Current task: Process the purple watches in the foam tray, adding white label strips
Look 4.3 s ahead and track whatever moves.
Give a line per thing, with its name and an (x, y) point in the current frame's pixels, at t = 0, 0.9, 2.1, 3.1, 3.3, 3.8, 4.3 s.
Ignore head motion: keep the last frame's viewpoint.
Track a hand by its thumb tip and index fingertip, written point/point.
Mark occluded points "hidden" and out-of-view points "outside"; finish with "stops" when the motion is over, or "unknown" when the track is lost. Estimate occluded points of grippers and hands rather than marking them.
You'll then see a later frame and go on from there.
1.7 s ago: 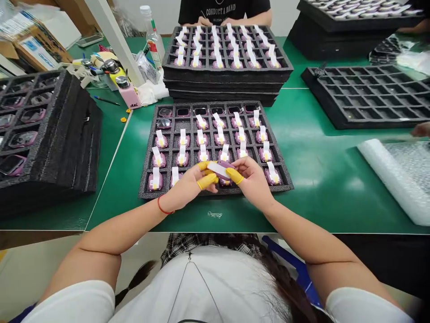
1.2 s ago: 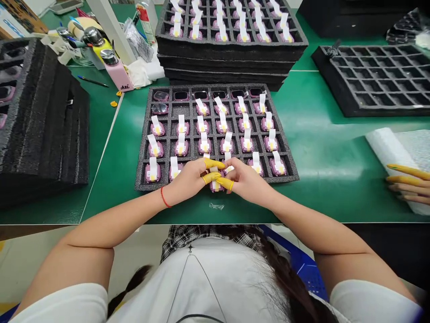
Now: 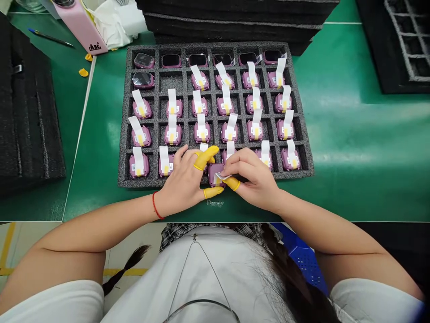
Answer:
left hand: (221, 185)/(219, 153) (217, 180)/(215, 181) (217, 184)/(211, 188) (221, 182)/(219, 156) stops
right hand: (225, 173)/(222, 178) (222, 181)/(218, 179) (236, 160)/(244, 165) (223, 171)/(224, 177) (223, 171)/(224, 177) (223, 172)/(225, 178) (214, 172)/(221, 164)

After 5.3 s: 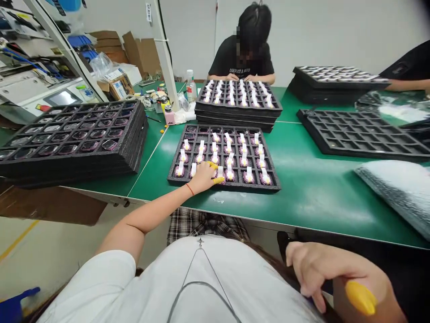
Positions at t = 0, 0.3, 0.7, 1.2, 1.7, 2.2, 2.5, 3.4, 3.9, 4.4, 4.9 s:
purple watch with white label strip: (219, 178) (220, 178) (220, 180) (209, 150) (208, 143) (206, 135) stops
purple watch with white label strip: (203, 131) (203, 131) (203, 131) (203, 131) (204, 129) (217, 135) (225, 173) stops
left hand: (223, 178)/(218, 171) (223, 177)/(218, 174) (217, 171)/(217, 165) (211, 142)/(210, 140) (208, 131)/(207, 127) (222, 135)/(217, 143) (230, 167)/(226, 182) (224, 177)/(225, 176) stops
right hand: outside/(300, 299) (274, 234)/(266, 234) (225, 187)/(220, 181) (223, 175)/(217, 165) (232, 168)/(227, 165) (236, 162)/(231, 157) (229, 169)/(225, 170) (229, 176)/(224, 178) (228, 175)/(223, 175) (231, 173)/(227, 179) (231, 172)/(228, 178)

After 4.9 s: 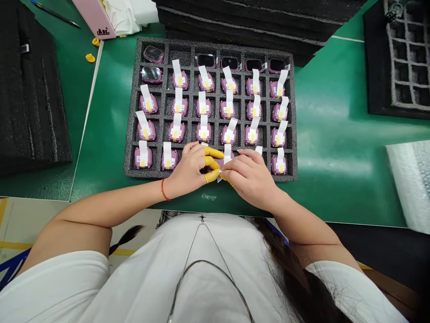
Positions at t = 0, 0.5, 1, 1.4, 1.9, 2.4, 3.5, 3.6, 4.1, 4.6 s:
purple watch with white label strip: (219, 165) (219, 165) (219, 165) (216, 165) (214, 164) (214, 165) (216, 166) (215, 167) (227, 160) (181, 47)
left hand: (217, 169)/(216, 172) (218, 170)/(217, 170) (218, 169)/(217, 170) (217, 178)/(212, 174) (217, 175)/(218, 154) (218, 175)/(218, 152) (207, 178)/(219, 153) (209, 178)/(218, 151) (220, 156)/(227, 145) (187, 42)/(193, 25)
right hand: (229, 170)/(223, 177) (228, 169)/(219, 173) (229, 173)/(227, 180) (229, 164)/(235, 168) (222, 164)/(223, 170) (222, 164)/(223, 170) (212, 160)/(220, 160) (217, 156)/(221, 159) (242, 147)/(240, 152) (249, 143)/(246, 149)

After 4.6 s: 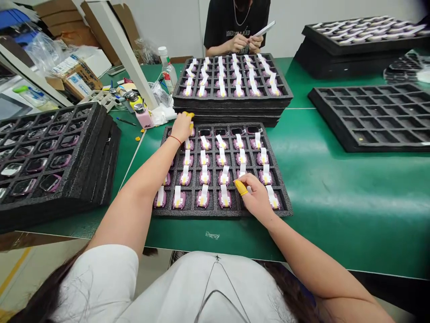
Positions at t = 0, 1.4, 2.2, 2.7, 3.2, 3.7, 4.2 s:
purple watch with white label strip: (205, 132) (216, 205) stops
left hand: (194, 126)/(197, 118) (217, 208)/(217, 200) (216, 207)/(218, 209) (215, 212)/(214, 215) (219, 220)/(218, 194) (220, 216)/(219, 195) (221, 216)/(220, 194)
right hand: (237, 183)/(236, 187) (221, 204)/(214, 210) (220, 209)/(216, 211) (229, 199)/(236, 204) (221, 205)/(225, 210) stops

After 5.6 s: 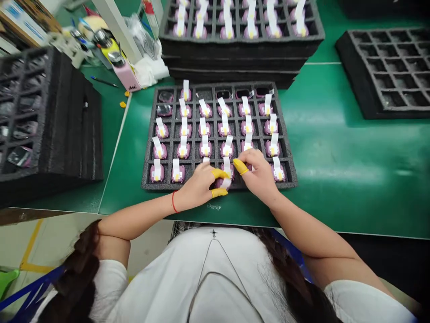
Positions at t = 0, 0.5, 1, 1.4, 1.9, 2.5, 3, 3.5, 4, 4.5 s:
purple watch with white label strip: (224, 179) (204, 92) stops
purple watch with white label strip: (224, 93) (224, 93) (223, 87) (222, 168) (221, 175) (220, 177) (219, 178) (219, 179) stops
left hand: (225, 189)/(227, 176) (205, 85)/(205, 80) (224, 93)/(223, 87) (211, 173)/(215, 173) unknown
right hand: (235, 160)/(237, 168) (245, 154)/(246, 160) (242, 157)/(244, 161) (216, 171)/(220, 171) (217, 177)/(222, 169) (218, 179)/(219, 176) (220, 189)/(217, 187) (221, 182)/(217, 182) (219, 186)/(219, 184) (231, 171)/(238, 175)

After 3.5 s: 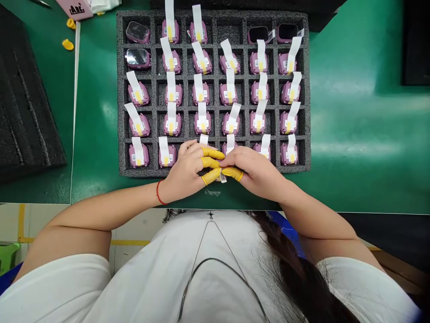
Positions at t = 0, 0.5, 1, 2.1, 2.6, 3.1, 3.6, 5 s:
purple watch with white label strip: (220, 165) (221, 167) (219, 170) (218, 169) (217, 169) (217, 169) (219, 170) (230, 8)
left hand: (220, 169)/(221, 169) (221, 169)/(219, 170) (218, 174)/(217, 179) (225, 177)/(224, 154) (224, 177)/(225, 154) (224, 177)/(225, 153) (216, 180)/(224, 153) (244, 13)/(238, 8)
right hand: (224, 170)/(219, 169) (221, 174)/(220, 171) (240, 158)/(247, 161) (225, 167)/(225, 172) (226, 168)/(226, 173) (225, 166)/(225, 172) (212, 164)/(225, 162) (265, 133)/(260, 139)

